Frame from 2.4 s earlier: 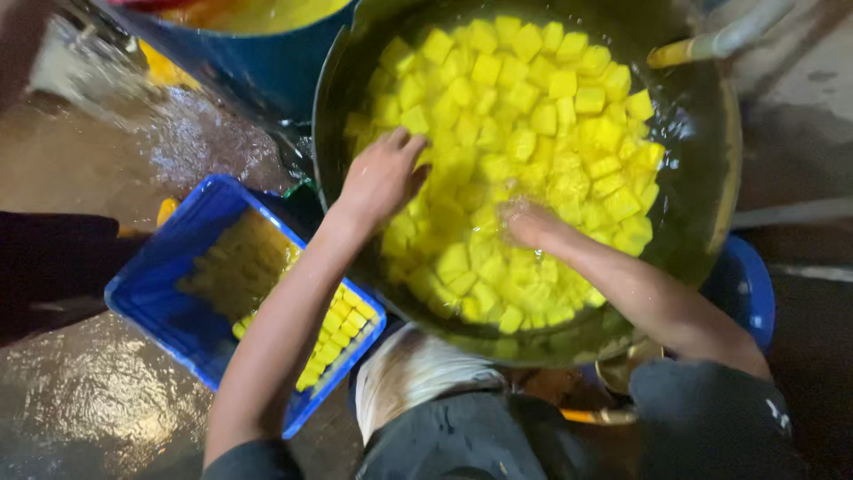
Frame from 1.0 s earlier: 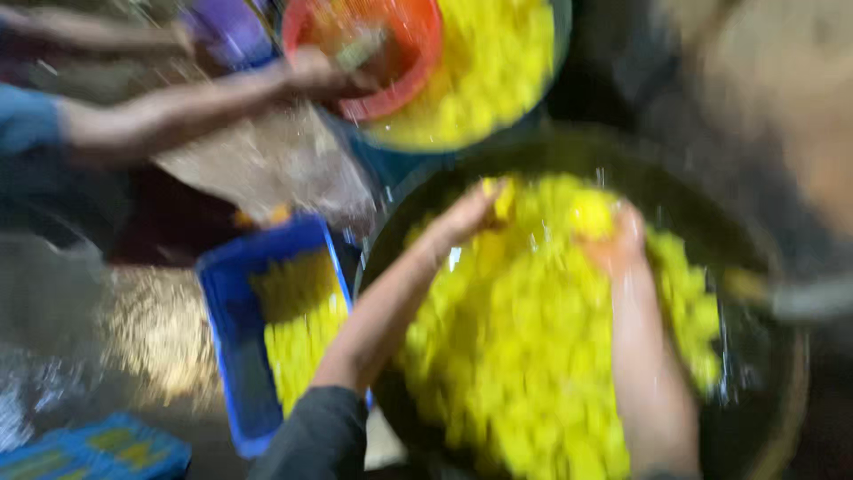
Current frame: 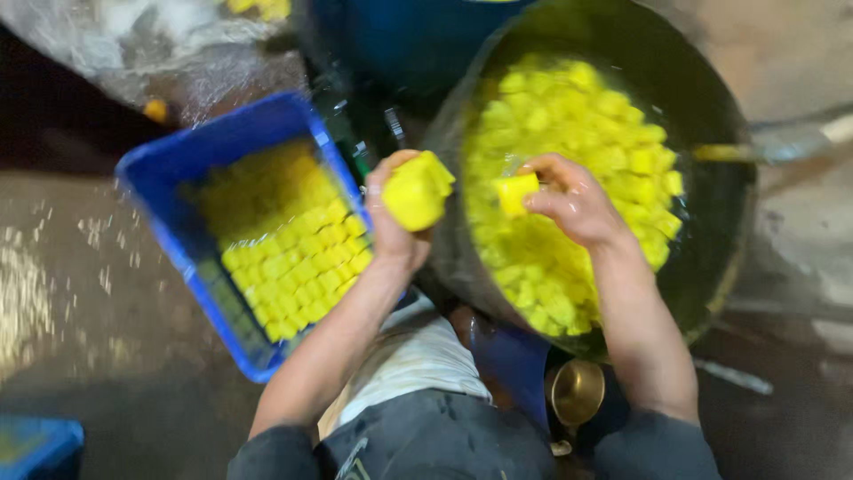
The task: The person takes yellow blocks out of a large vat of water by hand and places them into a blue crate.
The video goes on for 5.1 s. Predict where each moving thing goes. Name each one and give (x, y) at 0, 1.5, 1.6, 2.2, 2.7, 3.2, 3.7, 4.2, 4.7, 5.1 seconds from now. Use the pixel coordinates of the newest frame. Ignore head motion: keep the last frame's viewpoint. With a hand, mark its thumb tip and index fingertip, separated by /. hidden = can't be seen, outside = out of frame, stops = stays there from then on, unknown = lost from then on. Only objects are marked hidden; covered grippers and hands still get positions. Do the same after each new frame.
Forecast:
stack of yellow blocks: hidden hidden hidden hidden (539, 132) (559, 102) (455, 193) (396, 241) (371, 237) hidden
left hand: (384, 162)/(412, 155) (350, 230)/(344, 221) (440, 209)/(443, 192) (475, 153)/(482, 139) (548, 143)/(534, 135) (538, 80)/(570, 85) (416, 163)/(447, 162) (371, 237)/(392, 222) (381, 289)/(381, 289) (344, 220)/(340, 214)
right hand: (529, 201)/(521, 173) (550, 236)/(551, 231) (553, 227)/(560, 207) (566, 196)/(571, 186) (616, 168)/(607, 151) (584, 149)/(590, 133) (561, 230)/(551, 204) (385, 231)/(369, 225) (336, 238)/(344, 215) (469, 209)/(456, 183)

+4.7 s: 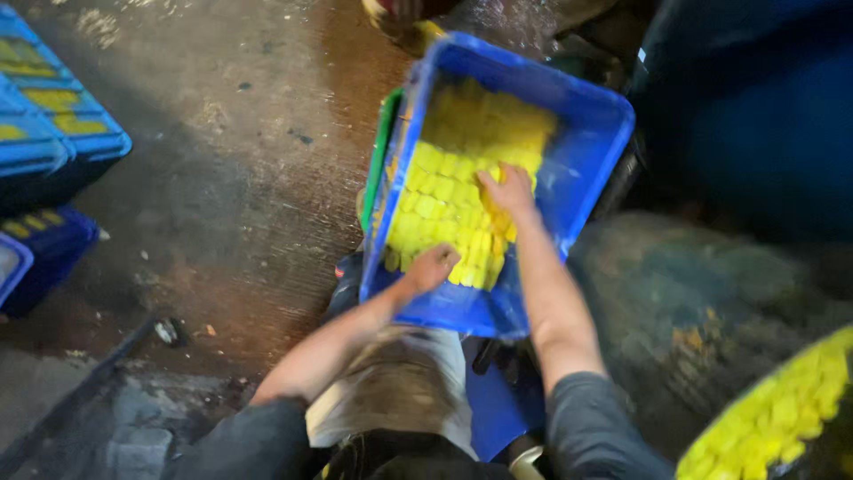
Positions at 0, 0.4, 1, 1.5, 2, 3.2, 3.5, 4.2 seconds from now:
stack of yellow blocks: hidden hidden hidden hidden outside (642, 312) (520, 205) hidden
left hand: (459, 248)/(455, 245) (503, 172)/(503, 162) (625, 309)/(624, 301) (664, 301)/(669, 296) (801, 348)/(791, 326) (627, 268)/(639, 253) (493, 180)/(527, 196) (463, 170)/(460, 151)
right hand: (475, 173)/(497, 160) (683, 343)/(702, 314) (617, 348)/(617, 340) (768, 322)/(774, 319) outside (653, 365)/(681, 335) (533, 186)/(511, 177) (460, 156)/(478, 123)

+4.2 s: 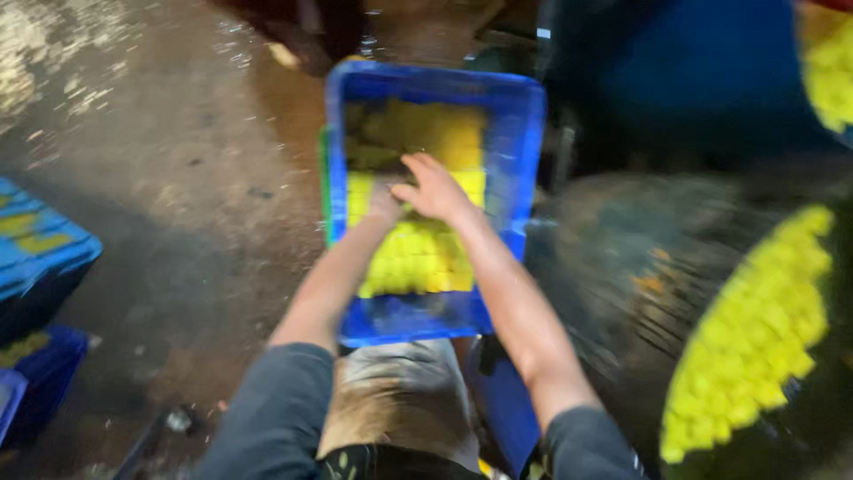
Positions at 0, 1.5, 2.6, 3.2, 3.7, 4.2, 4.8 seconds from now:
stack of yellow blocks: hidden (807, 301) (707, 352) (448, 201) (422, 177) hidden hidden
left hand: (411, 198)/(405, 181) (749, 234)/(788, 222) (631, 249)/(629, 225) (415, 207)/(444, 212) (402, 175)/(404, 153) (551, 182)/(560, 177) (611, 201)/(622, 182)
right hand: (393, 191)/(403, 157) (804, 316)/(815, 300) (726, 378)/(700, 296) (437, 180)/(427, 190) (405, 210)/(420, 178) (646, 284)/(670, 264) (687, 282)/(690, 259)

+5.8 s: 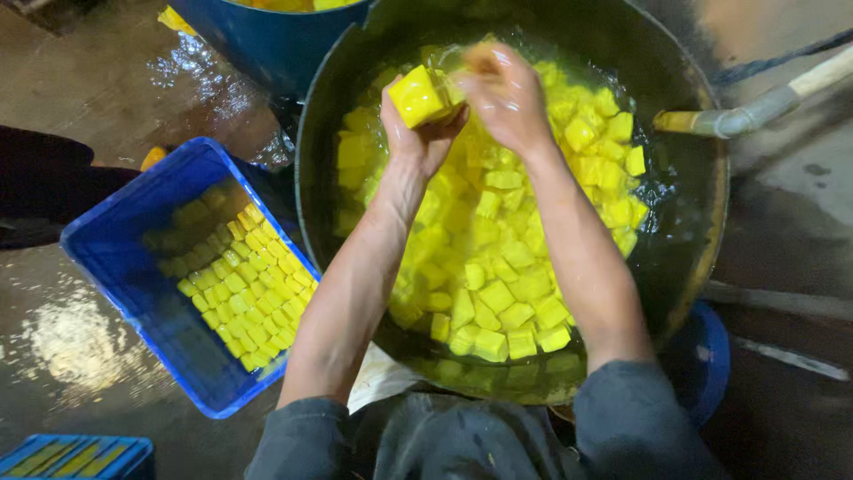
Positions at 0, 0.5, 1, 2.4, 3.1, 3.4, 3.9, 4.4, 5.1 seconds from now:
stack of yellow blocks: (424, 96) (356, 219) (306, 319) hidden hidden hidden hidden hidden hidden
stack of yellow blocks: hidden hidden hidden hidden hidden hidden (526, 151) (357, 166) (237, 309)
left hand: (394, 78)/(435, 70) (314, 205)/(346, 192) (292, 316)/(310, 288) (220, 288)/(218, 281) (397, 229)/(411, 217) (457, 181)/(460, 172) (449, 147)/(445, 133) (317, 145)/(357, 141) (234, 280)/(247, 264)
right hand: (463, 100)/(473, 80) (467, 202)/(454, 162) (284, 334)/(280, 325) (446, 208)/(449, 177) (505, 173)/(503, 154) (486, 181)/(490, 160) (536, 139)/(520, 124) (450, 224)/(452, 197) (226, 343)/(201, 316)

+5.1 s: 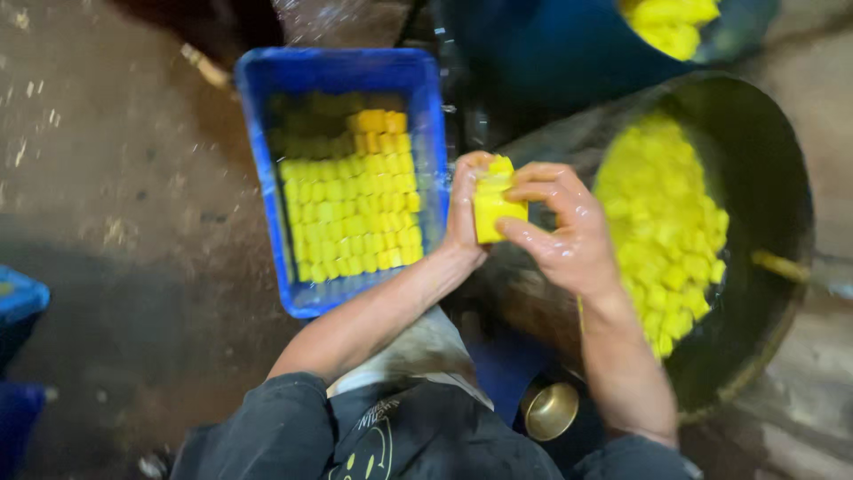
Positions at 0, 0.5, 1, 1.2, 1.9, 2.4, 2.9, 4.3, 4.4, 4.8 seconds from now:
stack of yellow blocks: (497, 203) (424, 244) (414, 256) (412, 235) hidden hidden (375, 109) hidden hidden hidden
left hand: (479, 169)/(491, 163) (349, 148)/(342, 139) (328, 128)/(324, 127) (332, 154)/(329, 151) (330, 169)/(330, 169) (318, 122)/(321, 122) (303, 119)/(308, 120) (375, 288)/(369, 272) (378, 273)/(369, 259) (512, 244)/(504, 243)
right hand: (516, 234)/(528, 198) (445, 213)/(418, 222) (436, 223)/(408, 234) (429, 204)/(405, 217) (300, 163)/(305, 157) (363, 107)/(368, 98) (370, 111)/(373, 109) (417, 203)/(414, 192) (476, 199)/(473, 188) (719, 284)/(717, 282)

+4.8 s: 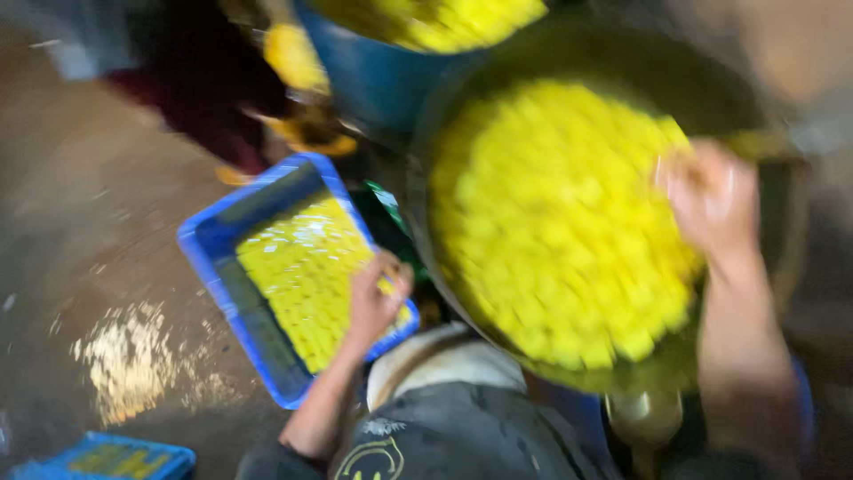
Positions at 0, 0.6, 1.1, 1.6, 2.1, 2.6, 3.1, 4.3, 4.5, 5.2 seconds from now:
stack of yellow blocks: hidden hidden hidden hidden (515, 100) (378, 263) (334, 188) hidden hidden hidden
stack of yellow blocks: hidden hidden hidden hidden hidden hidden hidden (545, 207) (601, 164) (597, 182)
left hand: (408, 275)/(396, 280) (494, 218)/(498, 206) (550, 139)/(553, 111) (582, 124)/(580, 114) (498, 118)/(516, 69) (366, 247)/(377, 235) (304, 196)/(299, 203) (519, 168)/(517, 159) (520, 152)/(521, 149) (610, 107)/(611, 84)
right hand: (668, 167)/(669, 164) (555, 268)/(541, 247) (573, 163)/(570, 139) (629, 228)/(621, 178) (568, 257)/(558, 226) (381, 291)/(364, 251) (345, 168)/(334, 179) (545, 222)/(540, 204) (606, 185)/(596, 158) (597, 206)/(588, 174)

